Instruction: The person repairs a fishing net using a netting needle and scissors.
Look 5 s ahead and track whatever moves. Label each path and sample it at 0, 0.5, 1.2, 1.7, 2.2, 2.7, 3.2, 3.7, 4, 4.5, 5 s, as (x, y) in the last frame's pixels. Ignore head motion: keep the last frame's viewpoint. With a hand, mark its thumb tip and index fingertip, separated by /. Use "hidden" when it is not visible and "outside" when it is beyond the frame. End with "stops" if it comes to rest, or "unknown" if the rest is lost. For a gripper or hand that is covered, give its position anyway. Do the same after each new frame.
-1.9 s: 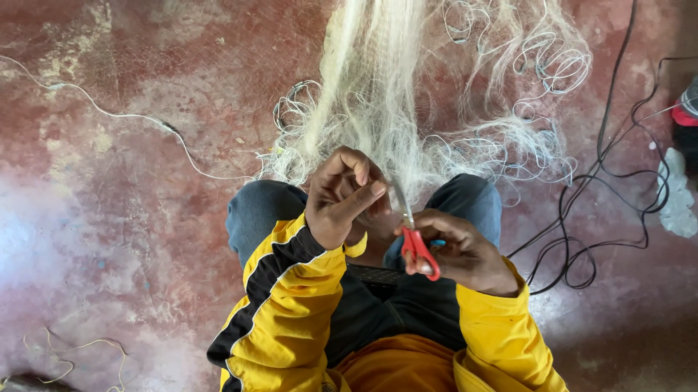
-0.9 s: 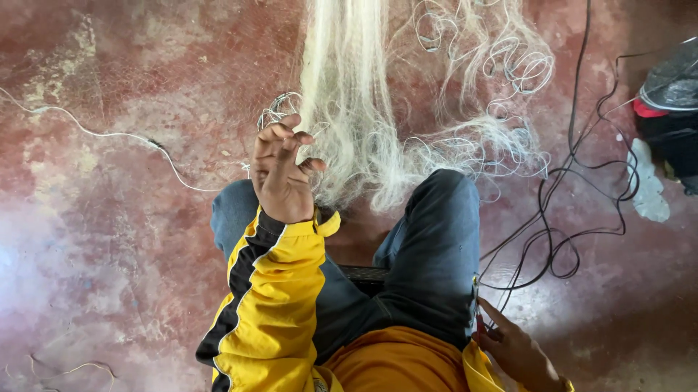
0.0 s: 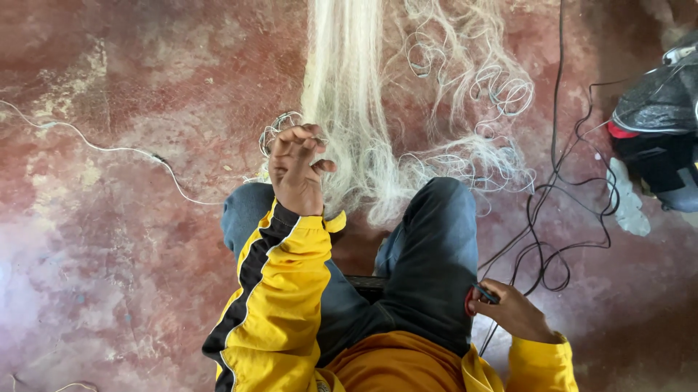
red-handled scissors: (471, 299) (494, 332) (494, 332) (494, 332) hidden hidden hidden hidden hidden hidden hidden
blue netting needle: (487, 295) (512, 280) hidden hidden (420, 95) (437, 106) (420, 108) (422, 89) (405, 92) (407, 96) (445, 84)
white fishing net: (347, 107) (350, 100) (368, 101) (363, 96) (386, 58) (379, 47) (372, 45) (377, 52) (386, 50) (383, 56) (381, 60)
left hand: (313, 142)/(307, 137) (320, 142)/(316, 136) (327, 137)/(329, 125) (326, 129)/(328, 122) (371, 103)/(371, 99) (336, 97)/(337, 87) (340, 103)/(339, 92) (357, 113)/(357, 105) (372, 118)/(373, 110) (375, 122)/(377, 115) (396, 111)/(380, 112)
right hand: (471, 304)/(479, 305) (494, 284)/(490, 276) (554, 349)/(543, 347) (550, 191)/(526, 177) (398, 112)/(392, 107) (416, 119)/(418, 118) (400, 117)/(400, 116) (429, 95)/(416, 83) (408, 97)/(404, 81) (412, 106)/(403, 81) (455, 84)/(457, 79)

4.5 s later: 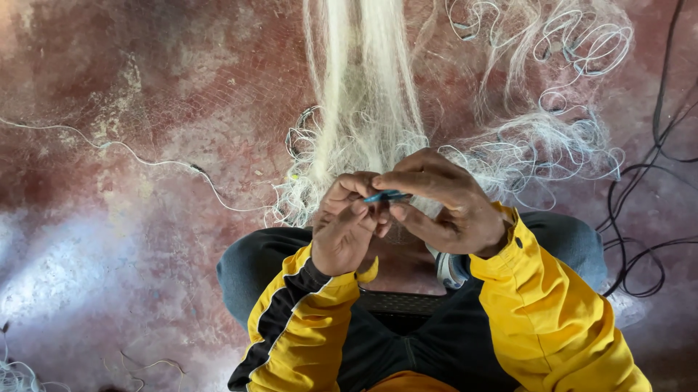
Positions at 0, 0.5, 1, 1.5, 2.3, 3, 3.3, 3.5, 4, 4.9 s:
blue netting needle: (387, 196) (438, 184) (459, 160) (415, 202) (441, 199) (481, 175) (477, 171) (471, 168) (431, 172) (438, 175)
left hand: (360, 205)/(363, 196) (390, 183)/(370, 185) (360, 187)/(341, 197) (352, 191)/(339, 195) (349, 187)/(338, 190) (363, 183)/(343, 193) (362, 183)/(340, 193) (352, 183)/(331, 193) (350, 189)/(329, 200) (372, 191)/(362, 190)
right hand: (398, 205)/(378, 181) (453, 185)/(457, 176) (463, 170)/(459, 159) (398, 203)/(384, 200) (412, 218)/(407, 211) (482, 177)/(482, 169) (470, 174)/(472, 164) (452, 181)/(460, 154) (401, 176)/(404, 170) (430, 180)/(423, 181)

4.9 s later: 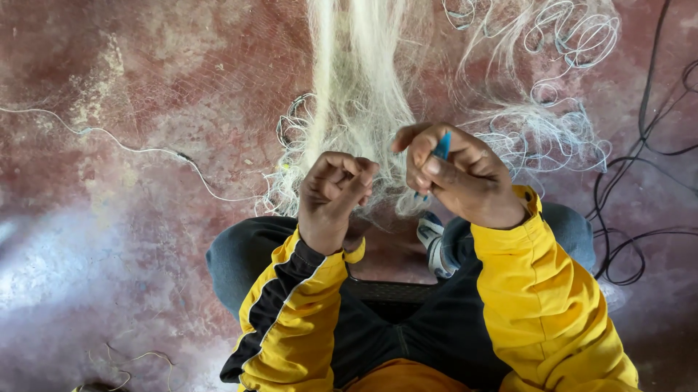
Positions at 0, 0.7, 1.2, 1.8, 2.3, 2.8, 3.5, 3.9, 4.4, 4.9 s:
blue netting needle: (436, 158) (411, 165) (411, 165) (412, 164) (410, 164) (411, 164) (405, 167) (412, 159) (399, 269) (403, 345)
left hand: (368, 175)/(357, 174) (373, 181)/(356, 181) (372, 179)/(354, 181) (379, 183)/(361, 182) (375, 183)/(356, 185) (375, 182)/(356, 184) (374, 182)/(355, 184) (361, 178)/(342, 187) (348, 167)/(332, 177) (349, 171)/(330, 177)
right hand: (428, 164)/(420, 165) (391, 167)/(383, 163) (393, 164)/(388, 162) (397, 159)/(387, 161) (393, 157)/(381, 159) (394, 160)/(384, 161) (387, 162)/(380, 163) (386, 172)/(382, 145) (384, 279)/(374, 280) (384, 342)/(369, 354)

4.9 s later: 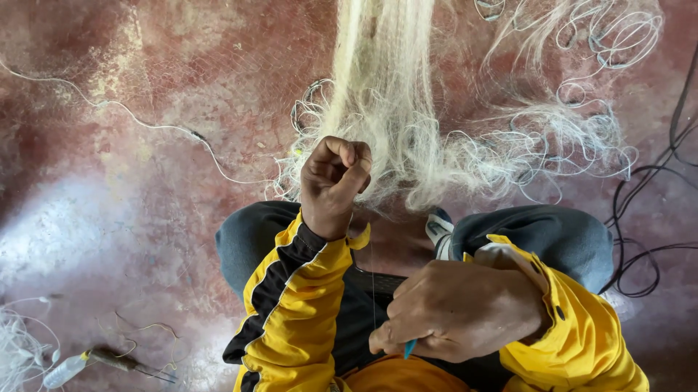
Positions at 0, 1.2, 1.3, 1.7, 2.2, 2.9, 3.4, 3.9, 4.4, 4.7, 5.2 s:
blue netting needle: (411, 345) (411, 165) (406, 171) (401, 174) (481, 141) (532, 198) (550, 212) (460, 264) (389, 305) (396, 219) (416, 164)
left hand: (366, 162)/(347, 167) (311, 149)/(364, 179) (308, 149)/(368, 178) (314, 147)/(382, 175) (359, 149)/(369, 172) (350, 147)/(356, 172) (356, 148)/(355, 177) (365, 156)/(366, 170) (389, 180)/(380, 174) (329, 161)/(370, 171) (336, 173)/(376, 178)
right hand: (392, 341)/(376, 351) (412, 159)/(402, 151) (404, 166)/(400, 161) (399, 176)/(386, 180) (456, 149)/(443, 122) (519, 222)/(498, 227) (538, 242)/(511, 248) (487, 310)/(475, 318) (409, 350)/(362, 328) (405, 218)/(380, 225) (414, 164)/(404, 159)

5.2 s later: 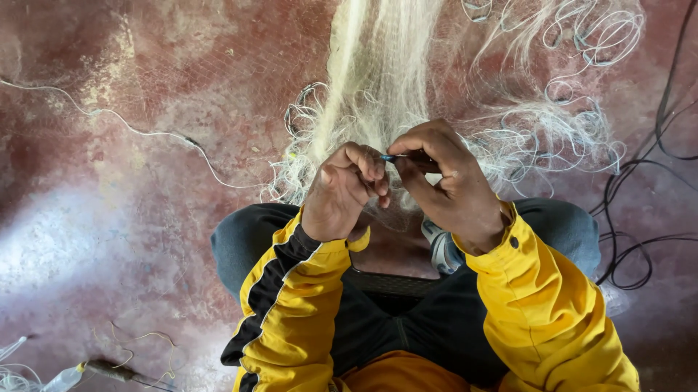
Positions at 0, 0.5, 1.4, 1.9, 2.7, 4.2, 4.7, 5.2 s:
blue netting needle: (406, 158) (397, 171) (427, 232) (500, 171) (499, 134) (441, 120) stops
white fishing net: (377, 98) (378, 98) (383, 100) (384, 100) (379, 100) (395, 91) stops
left hand: (327, 168)/(367, 174) (314, 148)/(378, 173) (343, 150)/(345, 156) (355, 154)/(354, 163) (322, 161)/(319, 157) (382, 180)/(378, 185) (381, 180)/(379, 185) (391, 182)/(387, 188)
right hand: (404, 158)/(393, 153) (390, 175)/(379, 159) (415, 258)/(397, 254) (512, 199)/(488, 198) (493, 139)/(465, 148) (440, 131)/(442, 115) (438, 126)/(435, 103) (434, 129)/(430, 102)

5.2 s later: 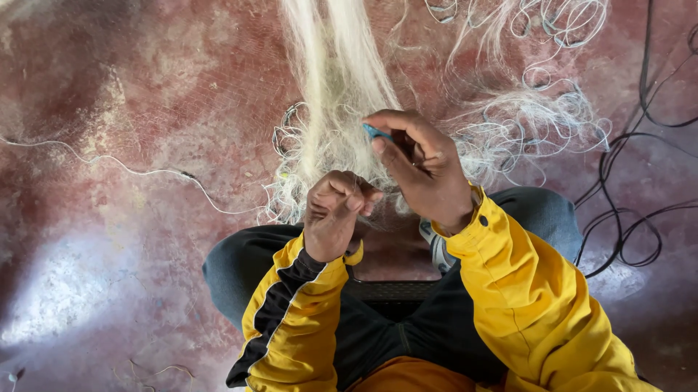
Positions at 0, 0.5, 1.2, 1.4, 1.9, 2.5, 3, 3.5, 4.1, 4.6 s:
blue netting needle: (378, 133) (391, 121) (397, 120) (484, 96) (411, 167) (336, 233) (360, 172) (382, 166) (380, 190) (375, 224)
left hand: (356, 196)/(353, 202) (347, 194)/(345, 201) (360, 190)/(356, 195) (336, 181)/(336, 185) (283, 177)/(282, 177) (333, 173)/(315, 191) (339, 182)/(320, 192) (341, 176)/(325, 187) (297, 173)/(299, 178) (302, 172)/(295, 183)
right hand: (378, 144)/(368, 120) (391, 131)/(387, 109) (425, 114)/(415, 104) (520, 77)/(512, 70) (397, 165)/(378, 147) (346, 235)/(312, 230) (360, 179)/(348, 157) (399, 159)/(385, 159) (369, 195)/(360, 197) (367, 233)/(333, 226)

